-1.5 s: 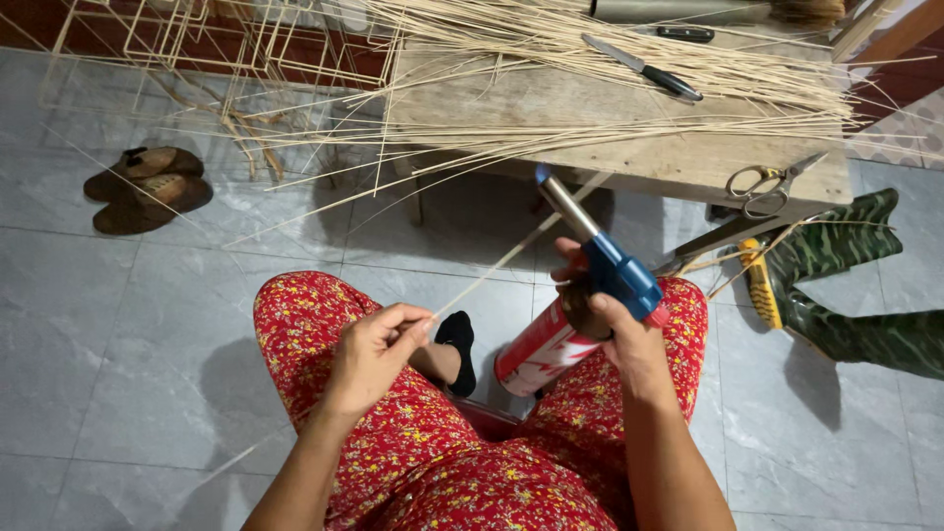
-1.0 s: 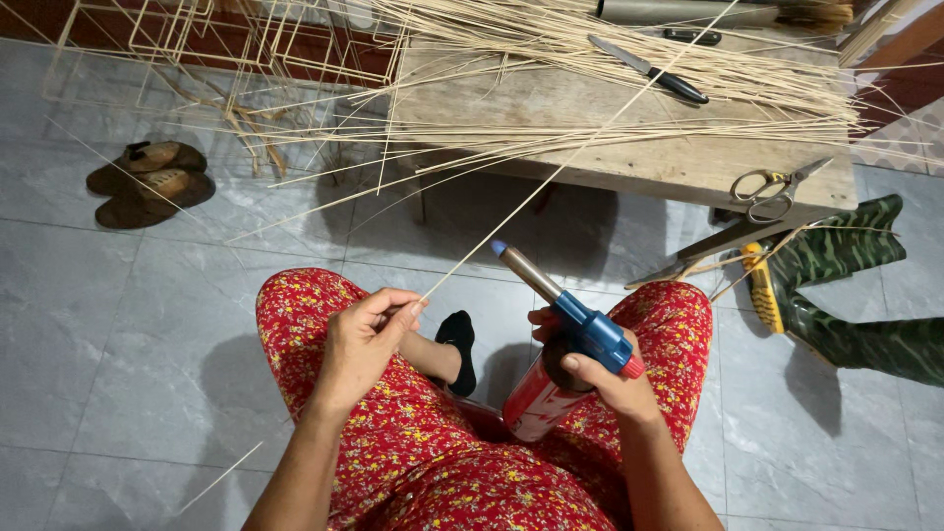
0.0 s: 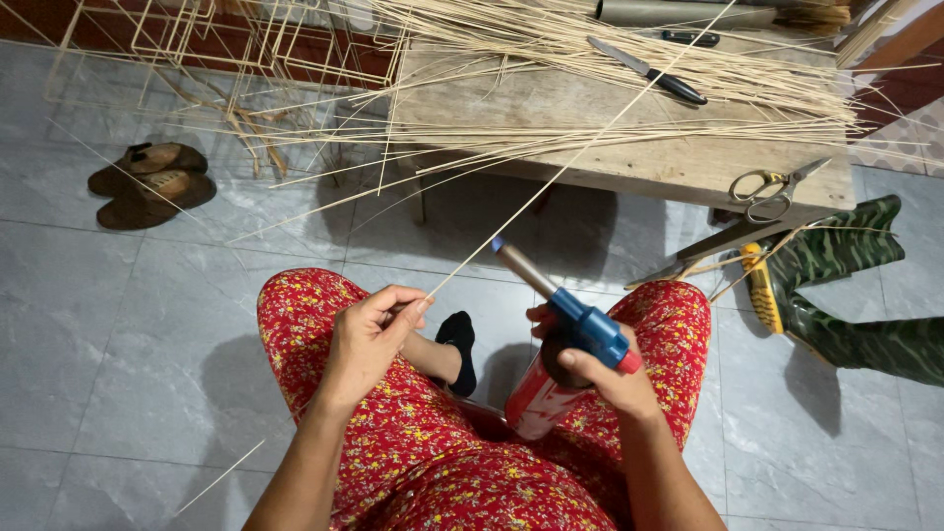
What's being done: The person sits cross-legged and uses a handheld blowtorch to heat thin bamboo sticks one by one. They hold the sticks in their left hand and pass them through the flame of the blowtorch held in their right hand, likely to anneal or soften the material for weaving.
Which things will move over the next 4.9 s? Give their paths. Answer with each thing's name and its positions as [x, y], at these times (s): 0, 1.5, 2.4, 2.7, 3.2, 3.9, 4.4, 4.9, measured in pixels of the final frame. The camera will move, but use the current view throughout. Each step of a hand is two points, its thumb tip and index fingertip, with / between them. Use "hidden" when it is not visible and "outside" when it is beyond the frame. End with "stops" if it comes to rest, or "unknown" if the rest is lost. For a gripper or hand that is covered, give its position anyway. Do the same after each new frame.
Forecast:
blue blowtorch on red gas canister: [568, 350] [571, 298] [576, 330] [565, 338] [563, 337] [568, 334] [557, 338] [550, 338]
long thin bamboo stick: [469, 258] [463, 294] [467, 251] [472, 249] [461, 249] [469, 250] [463, 255] [465, 258]
left hand: [421, 305]/[426, 297] [416, 328]/[422, 319] [414, 305]/[420, 295] [414, 306]/[421, 296] [415, 300]/[425, 282] [439, 282]/[446, 268] stops
right hand: [562, 356]/[546, 320] [578, 284]/[563, 234] [581, 322]/[571, 278] [568, 336]/[559, 290] [570, 333]/[560, 288] [579, 326]/[567, 283] [559, 328]/[550, 291] [549, 333]/[538, 296]

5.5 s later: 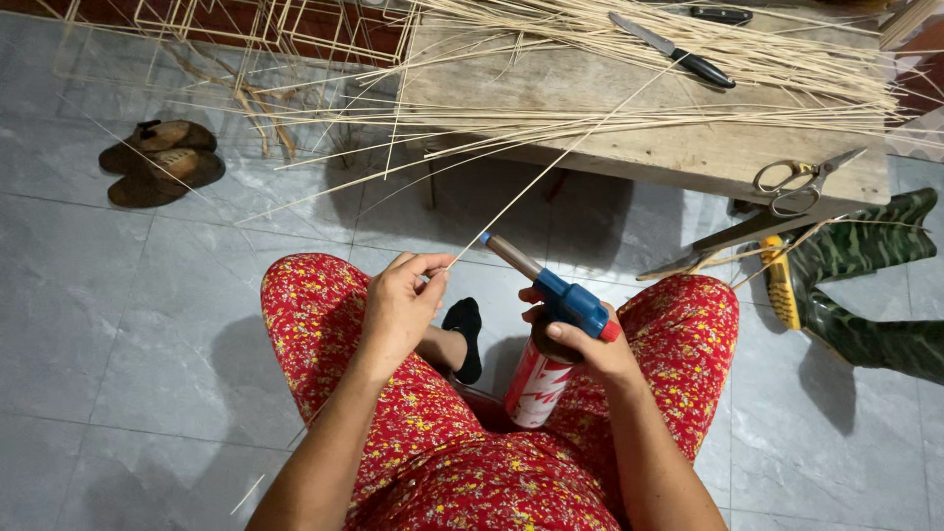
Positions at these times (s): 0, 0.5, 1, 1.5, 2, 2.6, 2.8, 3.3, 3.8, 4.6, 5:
blue blowtorch on red gas canister: [556, 329] [555, 313] [536, 272] [558, 288] [541, 302] [535, 316] [544, 302] [534, 317] [536, 315] [564, 321] [586, 335]
long thin bamboo stick: [470, 245] [478, 249] [475, 268] [458, 208] [448, 219] [449, 221] [450, 221] [454, 216] [483, 205] [483, 160] [491, 202]
left hand: [447, 274]/[454, 257] [450, 280]/[452, 255] [444, 300]/[451, 288] [387, 272]/[386, 262] [385, 275]/[385, 263] [386, 278]/[386, 265] [386, 279]/[386, 267] [379, 280]/[387, 263] [405, 265]/[410, 250] [373, 257]/[378, 236] [448, 236]/[454, 218]
right hand: [551, 329]/[538, 291] [559, 304]/[545, 261] [535, 260]/[527, 219] [557, 280]/[549, 240] [539, 296]/[532, 260] [526, 312]/[517, 277] [538, 291]/[527, 260] [528, 315]/[518, 276] [528, 311]/[519, 275] [562, 316]/[551, 279] [589, 330]/[582, 291]

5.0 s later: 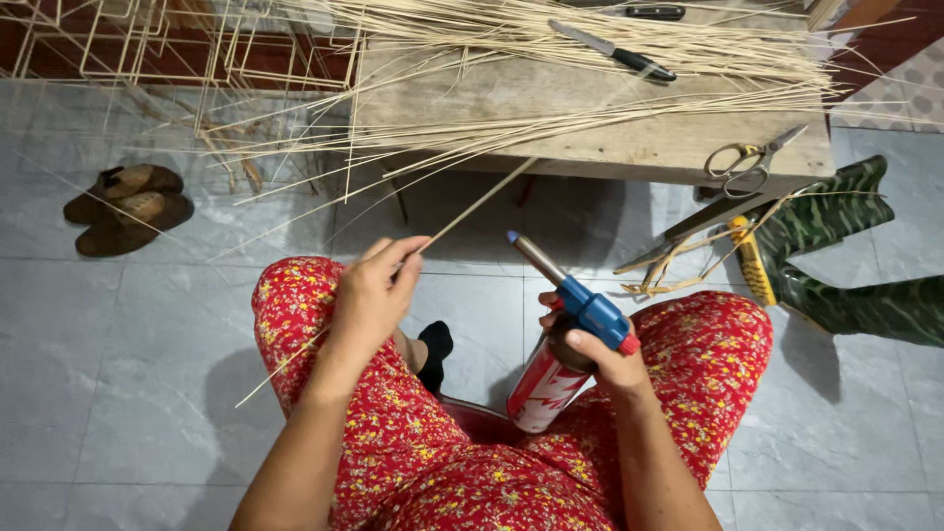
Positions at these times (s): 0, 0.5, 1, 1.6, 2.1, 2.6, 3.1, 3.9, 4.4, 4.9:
blue blowtorch on red gas canister: [568, 341] [550, 334] [548, 337] [536, 337] [529, 343] [546, 320] [539, 327] [536, 322] [510, 347] [531, 322]
long thin bamboo stick: [457, 220] [490, 221] [493, 221] [504, 209] [501, 216] [504, 205] [504, 203] [503, 185] stops
left hand: [418, 258]/[423, 239] [415, 281]/[410, 244] [380, 314]/[372, 305] [379, 305]/[371, 297] [379, 305]/[372, 298] [379, 306]/[373, 301] [379, 307]/[372, 302] [363, 327]/[348, 305] [360, 319]/[352, 311] [357, 318]/[350, 309]
right hand: [570, 336]/[559, 298] [548, 325]/[539, 289] [545, 326]/[537, 292] [531, 328]/[520, 295] [523, 336]/[511, 303] [543, 306]/[538, 276] [534, 315]/[527, 282] [536, 310]/[528, 279] [501, 347]/[490, 314] [526, 308]/[519, 280]

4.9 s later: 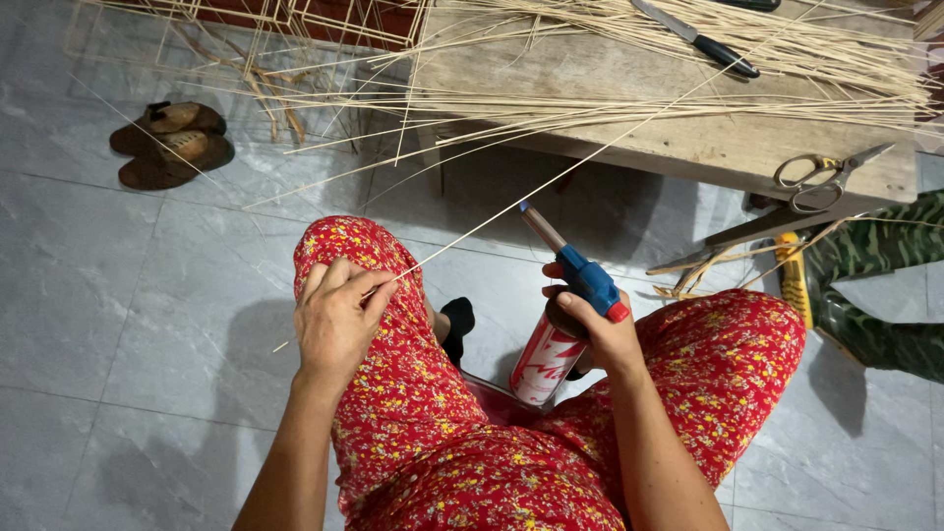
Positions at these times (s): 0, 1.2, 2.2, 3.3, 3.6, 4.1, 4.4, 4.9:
blue blowtorch on red gas canister: [566, 311] [535, 332] [517, 338] [493, 345] [503, 341] [538, 320] [548, 313] [565, 304]
long thin bamboo stick: [565, 173] [572, 174] [577, 166] [593, 146] [597, 150] [591, 159] [590, 160] [586, 166]
left hand: [396, 285]/[389, 275] [378, 284]/[370, 278] [378, 281]/[371, 275] [366, 284]/[365, 261] [365, 284]/[363, 263] [361, 288]/[360, 269] [356, 289]/[354, 269] [340, 299]/[339, 280]
right hand: [564, 297]/[559, 268] [531, 329]/[519, 295] [507, 339]/[496, 302] [476, 358]/[463, 320] [490, 343]/[480, 306] [530, 311]/[523, 280] [542, 305]/[538, 273] [562, 292]/[559, 264]

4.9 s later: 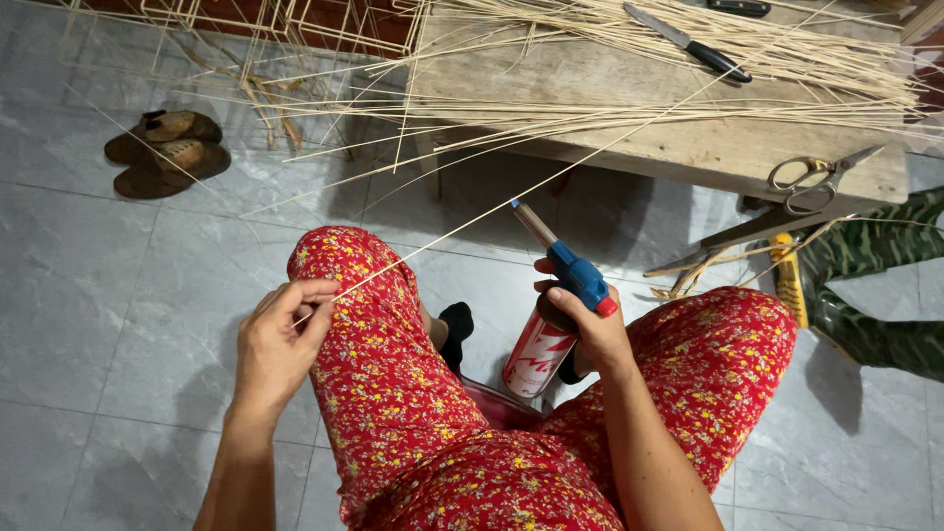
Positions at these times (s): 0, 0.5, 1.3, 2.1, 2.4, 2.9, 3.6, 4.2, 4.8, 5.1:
long thin bamboo stick: [575, 165] [557, 176] [520, 193] [491, 215] [487, 218] [472, 234] [451, 246] [438, 250] [436, 253] [427, 256]
left hand: [331, 303]/[330, 284] [319, 307]/[312, 278] [430, 255]/[429, 244] [399, 286]/[400, 274] [391, 293]/[393, 278] [380, 302]/[383, 288] [362, 315]/[363, 298] [352, 317]/[355, 300] stops
right hand: [554, 292]/[551, 264] [564, 284]/[560, 260] [553, 303]/[546, 274] [555, 297]/[551, 269] [553, 292]/[547, 266] [552, 297]/[545, 270] [562, 288]/[560, 260] [555, 292]/[547, 265] [554, 294]/[548, 267] [574, 283]/[571, 258]

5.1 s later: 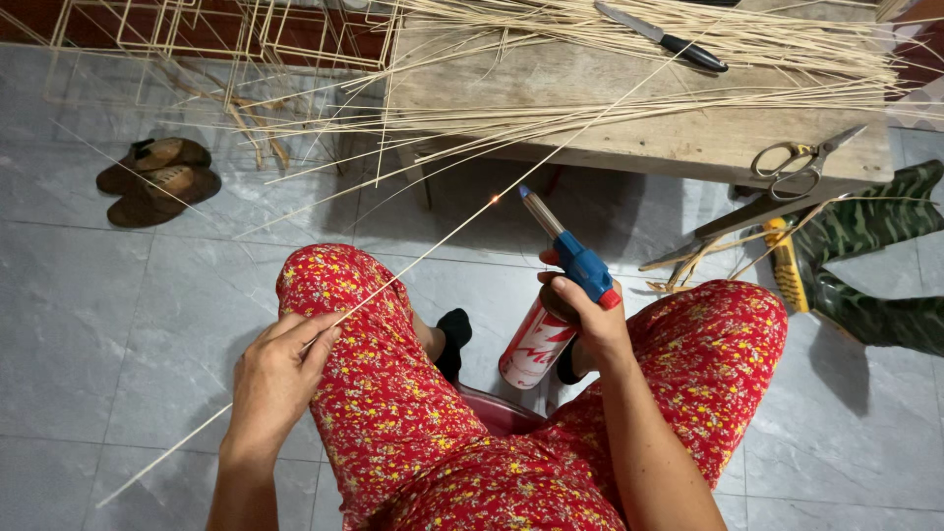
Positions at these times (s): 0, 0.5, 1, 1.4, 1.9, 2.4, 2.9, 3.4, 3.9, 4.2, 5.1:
blue blowtorch on red gas canister: [561, 296] [559, 299] [562, 296] [548, 312] [558, 302] [567, 293] [566, 293] [569, 290] [570, 290] [571, 286] [578, 292]
long thin bamboo stick: [411, 264] [408, 281] [410, 296] [413, 270] [406, 282] [395, 290] [381, 298] [376, 289] [384, 292] [375, 294] [328, 316]
left hand: [336, 333]/[342, 314] [343, 321]/[335, 298] [470, 261]/[460, 246] [422, 271]/[424, 264] [416, 282]/[418, 273] [393, 301]/[392, 289] [360, 322]/[358, 308] [377, 317]/[360, 278] [411, 277]/[414, 260] [395, 285]/[397, 272] [365, 279]/[366, 273]
right hand: [560, 282]/[557, 257] [560, 283]/[556, 259] [562, 282]/[558, 258] [544, 301]/[538, 271] [560, 290]/[556, 260] [566, 276]/[564, 251] [565, 279]/[563, 252] [570, 272]/[569, 248] [570, 271]/[570, 248] [574, 269]/[572, 246] [588, 276]/[584, 246]

